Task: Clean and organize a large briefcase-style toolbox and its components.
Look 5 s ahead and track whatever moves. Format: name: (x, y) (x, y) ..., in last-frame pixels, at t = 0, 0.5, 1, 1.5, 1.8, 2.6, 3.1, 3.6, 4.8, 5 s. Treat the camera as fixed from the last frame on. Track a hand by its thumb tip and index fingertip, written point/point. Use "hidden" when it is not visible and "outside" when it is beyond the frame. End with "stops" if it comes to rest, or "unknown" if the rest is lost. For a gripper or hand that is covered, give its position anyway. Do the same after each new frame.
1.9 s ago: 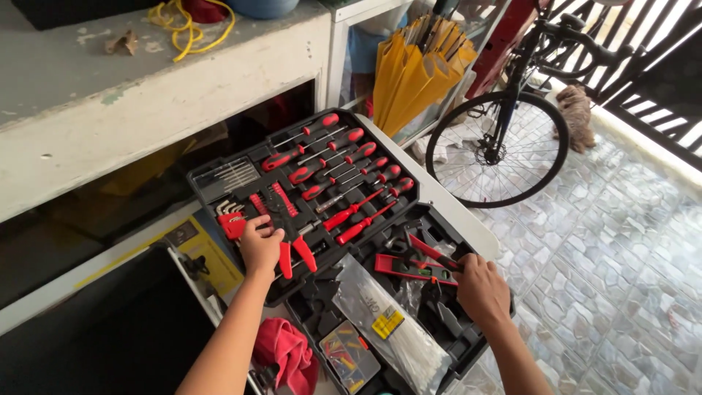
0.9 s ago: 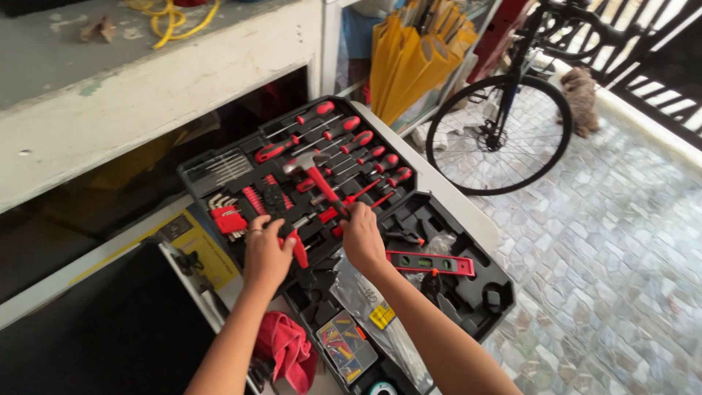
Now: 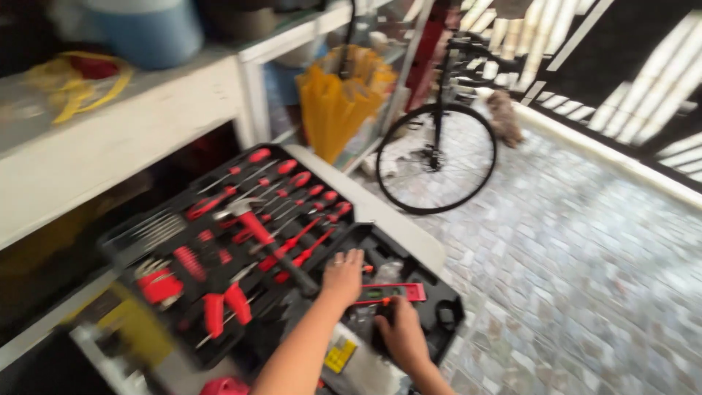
black spring clamp with orange tips: (346, 251) (364, 238) (248, 262) (239, 255) stops
black spring clamp with orange tips: (386, 309) (384, 275) (311, 231) (292, 238) stops
red spirit level: (386, 293) (386, 293) (386, 293) (371, 291) (370, 296) (220, 259) (227, 255) stops
small clear plastic bag: (384, 274) (384, 274) (384, 274) (384, 274) (384, 274) (384, 274) (371, 306) (403, 307) (407, 248) (407, 248)
bag of white cable ties: (346, 355) (346, 355) (346, 355) (346, 355) (346, 355) (346, 355) (346, 355) (341, 349) (424, 269) (425, 270)
black molded tool tray: (362, 327) (362, 327) (362, 327) (362, 327) (362, 327) (362, 327) (362, 327) (362, 327) (344, 329) (347, 329)
left hand: (353, 271)/(357, 252) (366, 257)/(354, 238) (256, 271)/(234, 267) (347, 356)/(343, 327) (336, 390)/(330, 350) outside/(324, 377) (324, 384)/(332, 320) (313, 358)/(296, 336) outside outside
right hand: (378, 318)/(394, 299) (375, 280)/(382, 274) (304, 232)/(311, 232) (377, 303)/(367, 280) (383, 314)/(378, 291) (220, 282)/(233, 263) (369, 320)/(377, 300) (403, 284)/(398, 287) (419, 264)/(430, 256) (421, 266)/(428, 268)

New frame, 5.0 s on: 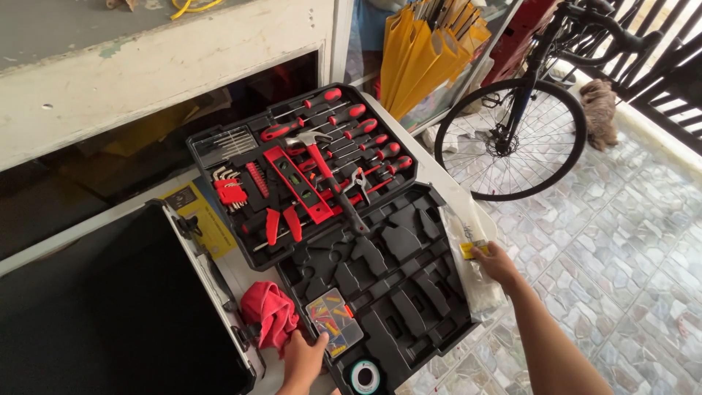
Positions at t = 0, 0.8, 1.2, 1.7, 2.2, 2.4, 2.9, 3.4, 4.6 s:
bag of white cable ties: (473, 253) (518, 269) (585, 265) (474, 216) (453, 244) (419, 257) (412, 268) stops
black molded tool tray: (381, 287) (412, 301) (457, 301) (328, 250) (284, 237) (272, 239) (258, 244) (242, 258) (196, 268)
teal and white tape roll: (365, 376) (396, 394) outside (279, 354) (239, 332) (223, 343) (217, 349) (208, 359) (174, 368)
clear box of colored connectors: (335, 321) (361, 335) (394, 337) (249, 282) (194, 289) (178, 292) (167, 291) (157, 299) (142, 293)
left hand: (327, 334)/(308, 335) (355, 337)/(348, 322) (390, 339)/(387, 314) (221, 259)/(250, 254) (159, 280)/(182, 277) (140, 285)/(170, 277) (134, 285)/(168, 278) (121, 290)/(161, 282) (120, 336)/(133, 323)
right hand: (471, 248)/(476, 252) (520, 261)/(525, 262) (587, 257)/(598, 257) (476, 208)/(478, 216) (455, 233)/(454, 240) (424, 243)/(428, 249) (384, 249)/(414, 222) (394, 263)/(395, 249) (170, 386)/(185, 335)

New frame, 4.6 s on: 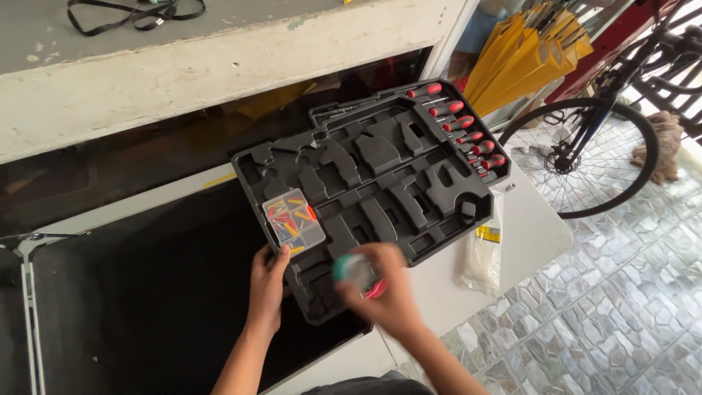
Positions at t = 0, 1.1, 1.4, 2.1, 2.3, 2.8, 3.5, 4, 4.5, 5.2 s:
black molded tool tray: (362, 203) (371, 208) (371, 208) (371, 208) (371, 208) (365, 209) (366, 212) (365, 205) (373, 185) (407, 179)
teal and white tape roll: (353, 272) (435, 291) stops
clear box of colored connectors: (293, 222) (308, 232) (312, 227) (518, 276) (493, 284) (481, 295) stops
red cloth: (375, 289) (375, 289) (375, 289) (375, 289) (375, 289) (375, 289) (441, 304) (485, 304) (458, 254) (424, 263)
left hand: (287, 249)/(274, 246) (302, 262)/(306, 204) (311, 256)/(293, 193) (299, 242)/(284, 219) (308, 257)/(293, 234) (308, 263)/(254, 237) (284, 230)/(282, 235) (283, 227)/(277, 231) (288, 224)/(292, 218) (303, 203)/(303, 224)
right hand: (343, 286)/(358, 251) (447, 268)/(464, 261) (324, 233)/(329, 219) (515, 268)/(498, 265) (488, 280)/(487, 279) (459, 271)/(478, 262) (469, 290)/(454, 281) (516, 288)/(489, 268) (449, 271)/(455, 257) (440, 283)/(433, 260)

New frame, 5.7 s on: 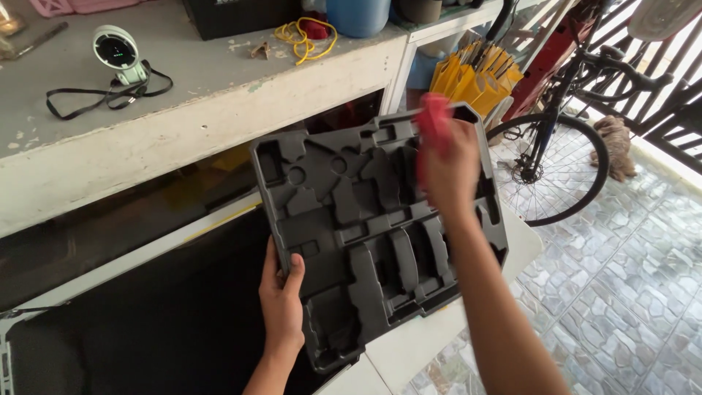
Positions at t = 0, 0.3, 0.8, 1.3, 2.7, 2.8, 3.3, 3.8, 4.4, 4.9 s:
black molded tool tray: (381, 227) (378, 227) (404, 254) (394, 252) (370, 242) (371, 239) (376, 229) (382, 216) (375, 176) (365, 158)
red cloth: (434, 132) (347, 186) (361, 184) (334, 205) (318, 274) (326, 277) (328, 267) (347, 260) (355, 299) (347, 290)
left hand: (299, 253)/(282, 233) (293, 254)/(279, 238) (320, 269)/(303, 247) (307, 261)/(297, 250) (269, 260)/(272, 241) (269, 262)/(268, 243) (286, 247)/(277, 225) (289, 234)/(277, 206) (275, 196)/(282, 193) (259, 194)/(272, 209)
right hand: (429, 138)/(431, 127) (333, 209)/(312, 184) (370, 189)/(368, 185) (304, 214)/(293, 202) (307, 282)/(284, 268) (314, 283)/(301, 287) (324, 268)/(300, 252) (332, 262)/(308, 251) (345, 286)/(322, 279) (329, 298)/(311, 285)

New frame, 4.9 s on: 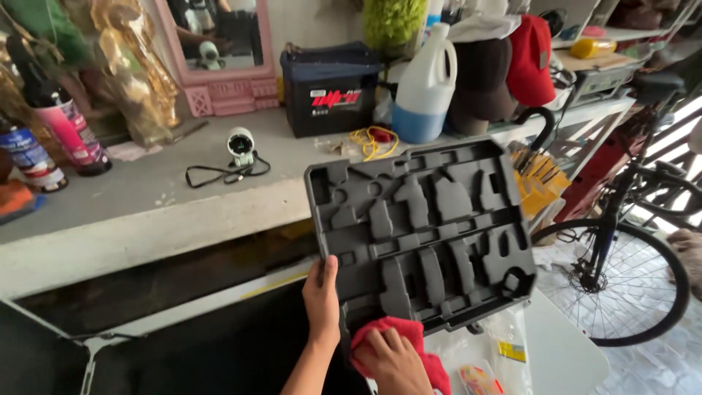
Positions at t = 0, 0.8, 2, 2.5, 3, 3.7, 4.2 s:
black molded tool tray: (419, 240) (406, 247) (340, 264) (419, 274) (413, 312) (404, 255) (397, 287)
red cloth: (397, 349) (432, 326) (462, 393) stops
left hand: (330, 258)/(336, 274) (322, 259)/(325, 255) (263, 297)/(258, 294) (307, 274)/(300, 252) (308, 274)/(296, 249) (291, 260)/(282, 275) (302, 270)/(292, 263)
right hand: (374, 369)/(359, 352) (424, 360)/(413, 352) (495, 297)/(482, 302) (512, 294)/(507, 282) (516, 301)/(517, 274) (523, 295)/(524, 284) (515, 288)/(507, 303)

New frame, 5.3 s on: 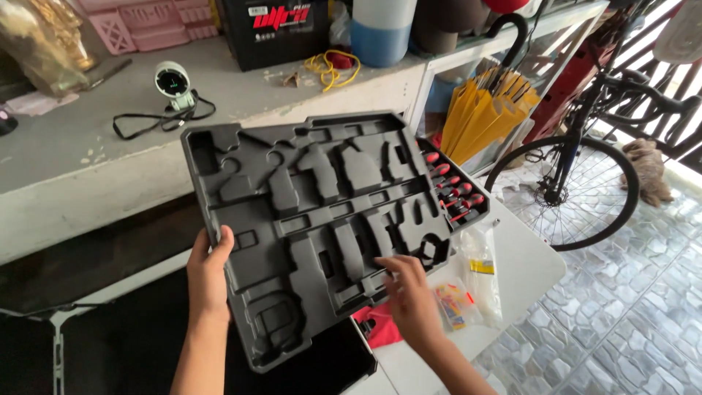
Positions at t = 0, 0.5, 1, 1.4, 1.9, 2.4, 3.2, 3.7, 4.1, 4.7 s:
black molded tool tray: (320, 223) (336, 211) (334, 209) (344, 208) (366, 205) (326, 208) (478, 232) (476, 228) (512, 240) (373, 281)
left hand: (227, 227)/(234, 229) (242, 220)/(246, 225) (244, 218)/(246, 213) (256, 217)/(257, 208) (279, 215)/(280, 211) (228, 222)/(232, 231) (336, 178)/(324, 143) (348, 181)/(357, 158) (323, 182)/(363, 172) (236, 273)/(243, 270)
right hand: (385, 281)/(380, 262) (343, 314)/(346, 271) (358, 271)/(383, 261) (333, 331)/(319, 300) (309, 362)/(305, 340) (493, 280)/(494, 281) (593, 236)/(597, 203) (618, 250)/(632, 239) (674, 254)/(646, 249) (479, 243)/(486, 239)

